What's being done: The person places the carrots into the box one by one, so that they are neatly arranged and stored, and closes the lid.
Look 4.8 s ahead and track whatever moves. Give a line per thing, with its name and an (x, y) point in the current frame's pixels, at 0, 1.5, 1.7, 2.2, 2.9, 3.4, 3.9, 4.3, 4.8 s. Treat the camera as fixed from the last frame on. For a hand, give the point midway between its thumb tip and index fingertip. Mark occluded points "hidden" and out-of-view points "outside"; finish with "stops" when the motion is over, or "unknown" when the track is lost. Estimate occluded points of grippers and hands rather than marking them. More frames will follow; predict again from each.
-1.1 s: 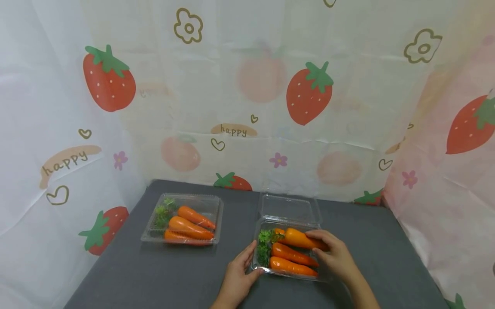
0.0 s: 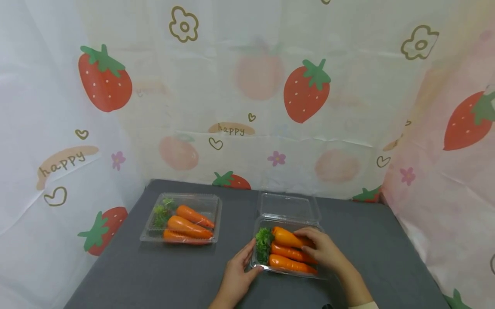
left hand: (257, 245) (249, 233) (248, 225) (248, 210) (254, 209) stops
right hand: (290, 235) (306, 229) (311, 224) (318, 217) stops

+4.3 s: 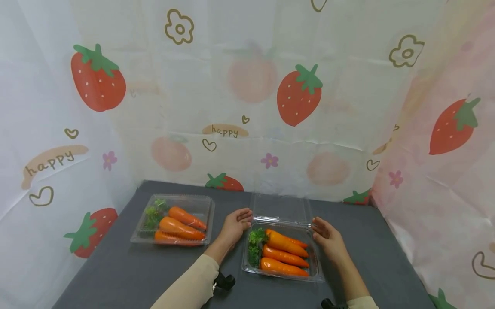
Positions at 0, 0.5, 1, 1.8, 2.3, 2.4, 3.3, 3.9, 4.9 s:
left hand: (247, 211) (247, 211) (247, 212) (248, 214) (248, 215) (248, 215) (248, 215) (246, 217) (249, 234)
right hand: (307, 220) (307, 220) (308, 220) (308, 222) (309, 222) (311, 221) (315, 226) (314, 226) (312, 240)

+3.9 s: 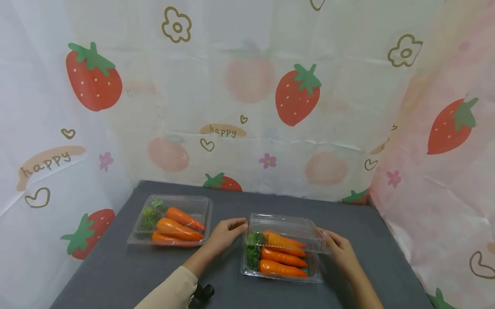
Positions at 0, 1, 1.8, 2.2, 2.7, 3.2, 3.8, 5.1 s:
orange carrot with green leaves: (278, 242) (278, 243) (274, 224) (272, 220) stops
clear plastic box with hinged lid: (283, 248) (281, 249) (276, 230) (273, 227) stops
left hand: (245, 217) (248, 234) (245, 225) (243, 224) (239, 227) (240, 233) (241, 232) (238, 229)
right hand: (312, 226) (310, 240) (301, 232) (298, 232) (300, 234) stops

